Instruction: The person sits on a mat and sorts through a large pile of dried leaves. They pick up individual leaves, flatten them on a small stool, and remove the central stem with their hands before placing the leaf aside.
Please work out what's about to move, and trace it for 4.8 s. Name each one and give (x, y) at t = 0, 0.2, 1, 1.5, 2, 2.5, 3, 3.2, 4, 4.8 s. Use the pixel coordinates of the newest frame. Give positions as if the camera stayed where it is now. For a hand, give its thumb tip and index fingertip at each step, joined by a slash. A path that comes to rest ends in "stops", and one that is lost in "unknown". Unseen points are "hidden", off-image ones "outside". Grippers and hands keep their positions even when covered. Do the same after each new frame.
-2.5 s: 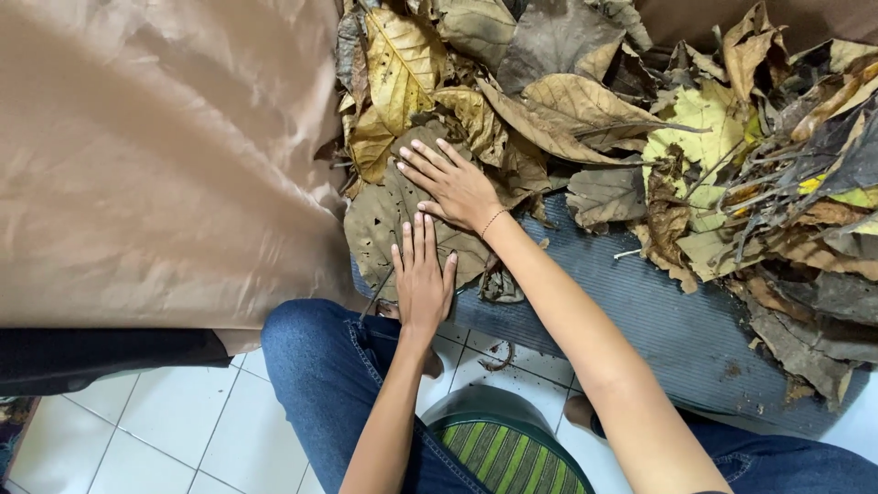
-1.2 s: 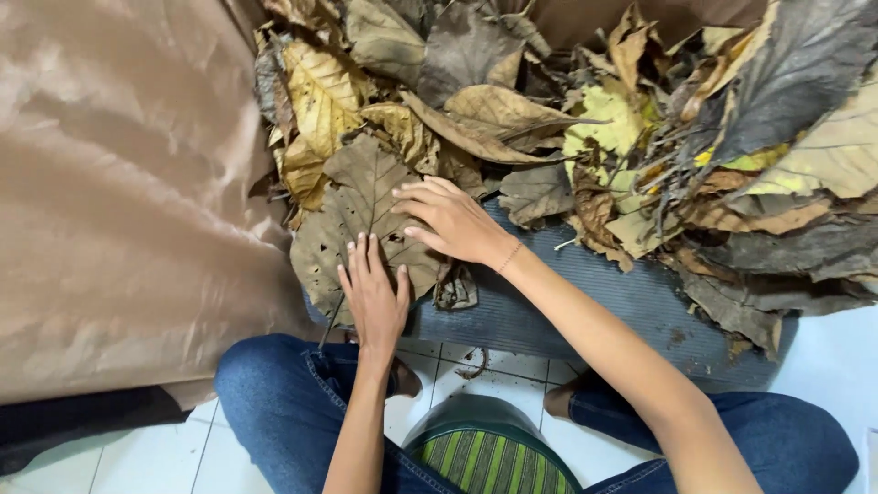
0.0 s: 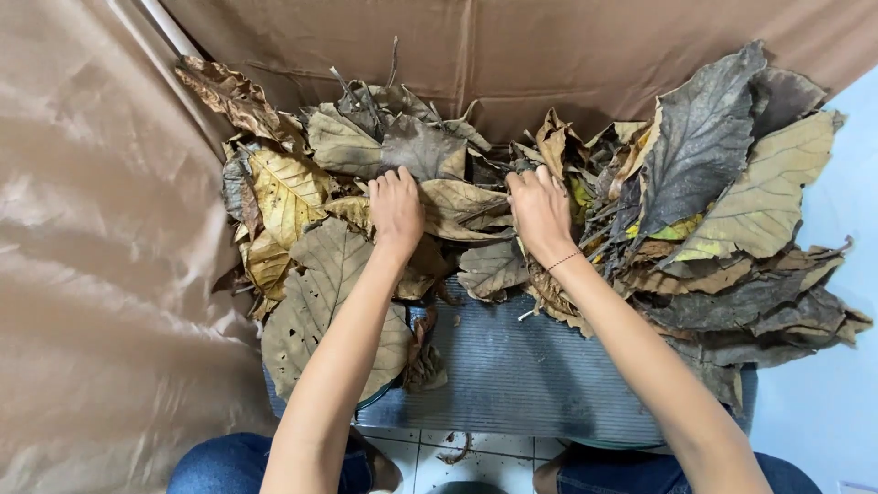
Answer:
large tan dried leaf with dark veins and a grey reverse side: (460, 200) (459, 200) (462, 186) (467, 186) (482, 171) (515, 133) (520, 214) (515, 291) (527, 390) (514, 370)
left hand: (421, 210)/(403, 180) (417, 209)/(404, 192) (411, 210)/(408, 191) (409, 205)/(409, 163) (403, 198)/(409, 158) (397, 140)/(402, 120) (410, 222)/(401, 208) (425, 287)/(420, 285) (497, 395)/(491, 354) (512, 406)/(532, 365)
right hand: (513, 201)/(515, 192) (516, 200)/(517, 195) (528, 198)/(529, 197) (550, 194)/(548, 194) (588, 180)/(581, 182) (659, 155)/(657, 155) (685, 240)/(688, 246) (677, 311)/(676, 316) (633, 383)/(634, 386) (611, 364)/(620, 363)

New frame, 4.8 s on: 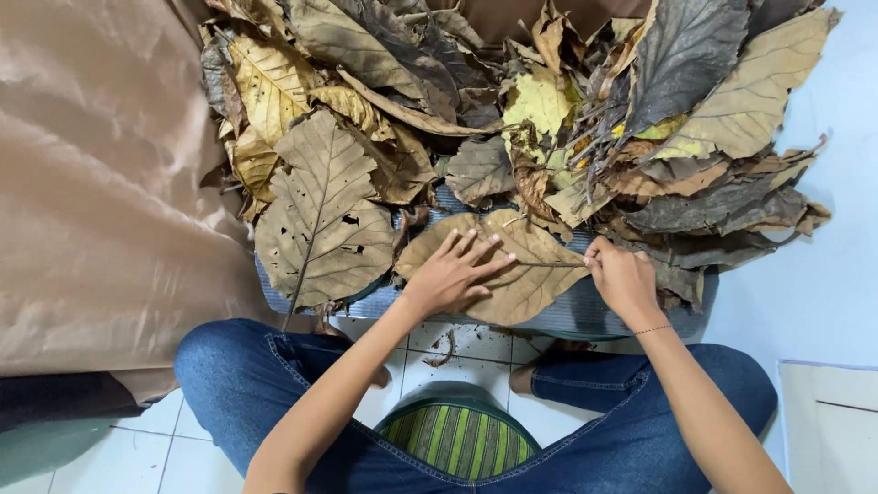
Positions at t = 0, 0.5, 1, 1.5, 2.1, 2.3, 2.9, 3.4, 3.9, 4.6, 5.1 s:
left hand: (492, 295)/(512, 258) (490, 293)/(510, 265) (491, 294)/(515, 266) (495, 293)/(514, 262) (492, 292)/(493, 247) (468, 288)/(463, 260) (416, 293)/(390, 264) (408, 293)/(391, 290) (418, 292)/(399, 267) (494, 256)/(479, 241) (497, 261)/(514, 237)
right hand: (587, 262)/(595, 262) (587, 260)/(592, 257) (516, 278)/(532, 236) (515, 285)/(534, 238) (515, 283)/(535, 237) (516, 284)/(532, 239) (516, 285)/(520, 244) stops

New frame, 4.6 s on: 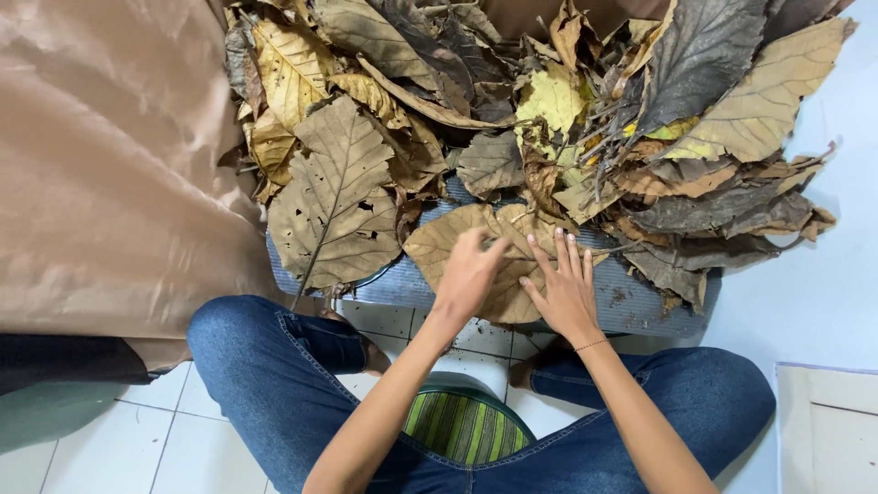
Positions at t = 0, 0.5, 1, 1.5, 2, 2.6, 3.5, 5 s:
left hand: (501, 247)/(487, 232) (504, 253)/(521, 231) (438, 257)/(466, 210) (498, 257)/(515, 220) (437, 260)/(451, 203) (448, 277)/(467, 224) (443, 284)/(464, 230) (476, 280)/(504, 239)
right hand: (520, 276)/(528, 236) (519, 276)/(529, 236) (519, 275)/(528, 234) (519, 275)/(534, 234) (518, 275)/(532, 233) (518, 276)/(532, 233) (503, 293)/(532, 233) (502, 293)/(532, 232)

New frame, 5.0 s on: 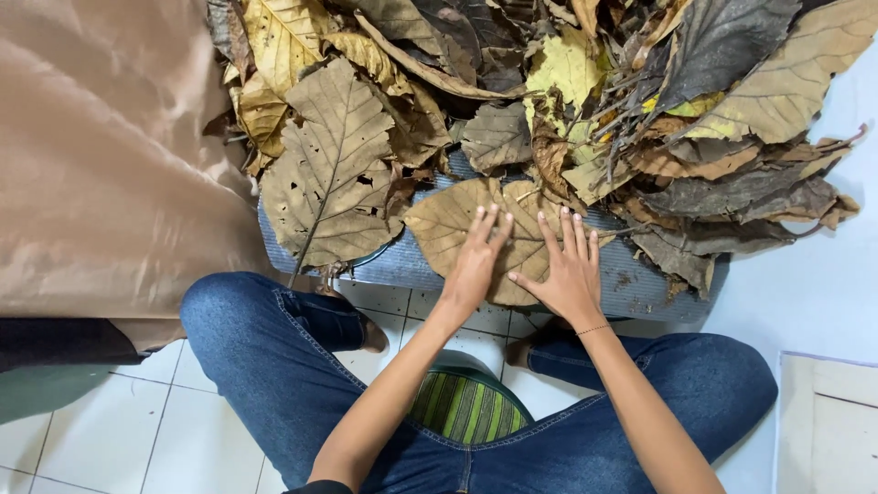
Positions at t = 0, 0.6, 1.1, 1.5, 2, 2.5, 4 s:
left hand: (479, 262)/(510, 220) (476, 252)/(508, 205) (437, 230)/(459, 178) (491, 233)/(520, 207) (485, 231)/(523, 193) (480, 212)/(506, 183) (435, 233)/(459, 188)

